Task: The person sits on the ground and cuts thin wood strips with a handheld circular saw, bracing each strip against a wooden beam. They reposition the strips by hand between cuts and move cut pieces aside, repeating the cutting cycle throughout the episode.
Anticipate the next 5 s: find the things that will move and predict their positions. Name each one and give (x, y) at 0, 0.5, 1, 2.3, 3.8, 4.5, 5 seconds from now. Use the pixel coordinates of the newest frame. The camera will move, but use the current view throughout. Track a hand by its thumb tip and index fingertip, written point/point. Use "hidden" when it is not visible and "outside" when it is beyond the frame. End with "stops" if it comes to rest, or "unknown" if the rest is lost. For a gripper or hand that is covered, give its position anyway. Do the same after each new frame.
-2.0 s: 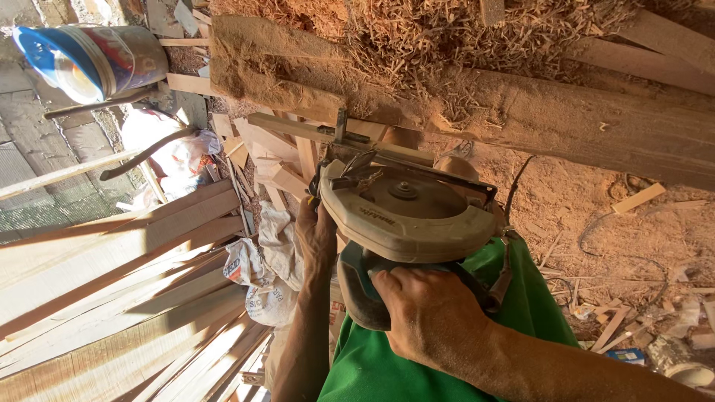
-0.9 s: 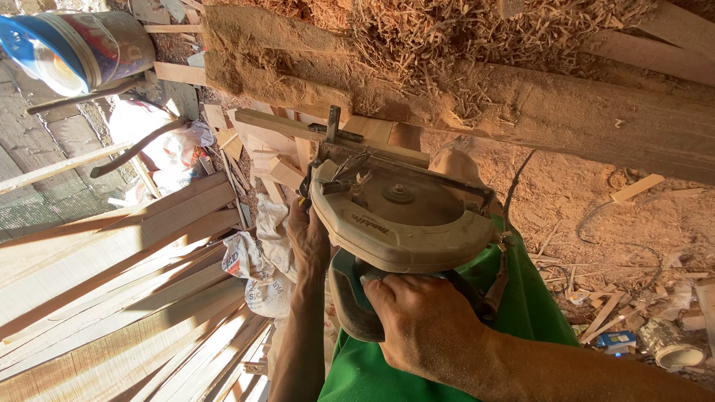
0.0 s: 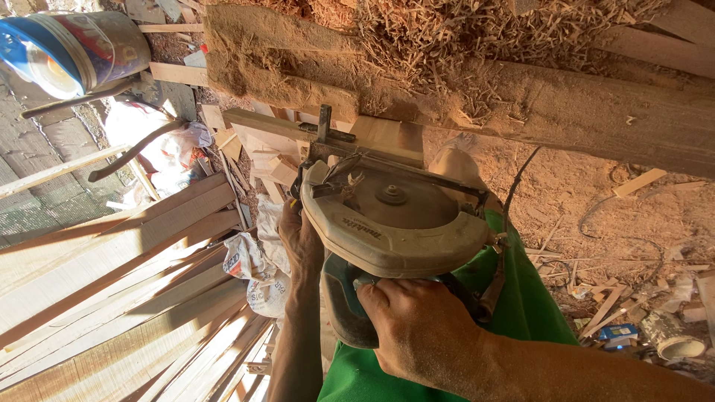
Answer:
Makita circular saw with wooden guide fence: (384, 223) (379, 223) (373, 221) (306, 249) (404, 219) (387, 219) (378, 220)
left hand: (306, 202)/(313, 200) (303, 202)/(307, 199) (299, 202)/(304, 197) (224, 248)/(227, 243) (326, 201)/(329, 194) (314, 203)/(317, 200) (306, 203)/(309, 199)
right hand: (386, 331)/(371, 293) (380, 332)/(362, 290) (374, 332)/(358, 290) (349, 364)/(320, 326) (420, 313)/(411, 292) (406, 311)/(394, 289) (398, 311)/(383, 285)

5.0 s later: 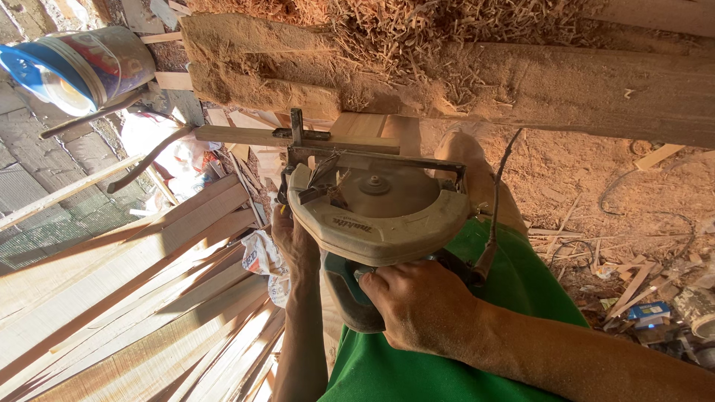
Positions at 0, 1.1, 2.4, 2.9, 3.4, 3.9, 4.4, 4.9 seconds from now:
Makita circular saw with wooden guide fence: (369, 217) (337, 211) (610, 239) (615, 247) (615, 250) (574, 238) (592, 233) (584, 237)
short wooden board: (360, 126) (360, 126) (358, 119) (390, 176) (381, 172) (368, 165) (358, 161) (364, 125)
left hand: (299, 203)/(303, 199) (274, 198)/(279, 197) (358, 108)/(368, 100) (425, 238)/(389, 204) (406, 228)/(367, 194) (368, 196)/(338, 173) (355, 184)/(354, 173) (357, 111)/(342, 118)
right hand: (389, 307)/(373, 282) (352, 299)/(336, 276) (573, 289)/(600, 272) (592, 295)/(608, 280) (586, 300)/(599, 293) (545, 312)/(561, 293) (566, 297)/(583, 286) (556, 296)/(574, 280)

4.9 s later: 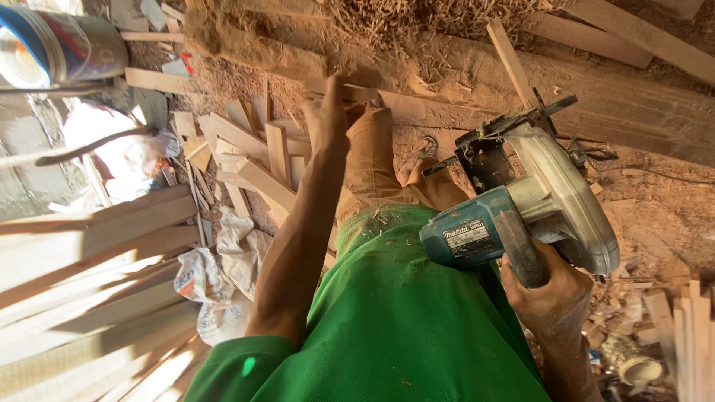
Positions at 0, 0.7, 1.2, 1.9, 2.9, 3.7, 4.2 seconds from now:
Makita circular saw with wooden guide fence: (531, 199) (423, 153) (395, 157) (351, 164) (331, 160) (311, 154) (268, 143)
left hand: (340, 76)/(322, 93) (311, 116)/(331, 118) (323, 148)/(325, 150) (280, 152)/(279, 146) (261, 146)/(263, 144) (246, 141)/(248, 136) (206, 132)/(211, 128)
right hand: (509, 257)/(523, 242) (426, 229)/(427, 196) (399, 239)/(390, 193) (360, 234)/(352, 213) (336, 232)/(324, 204) (310, 222)/(300, 197) (249, 207)/(253, 185)

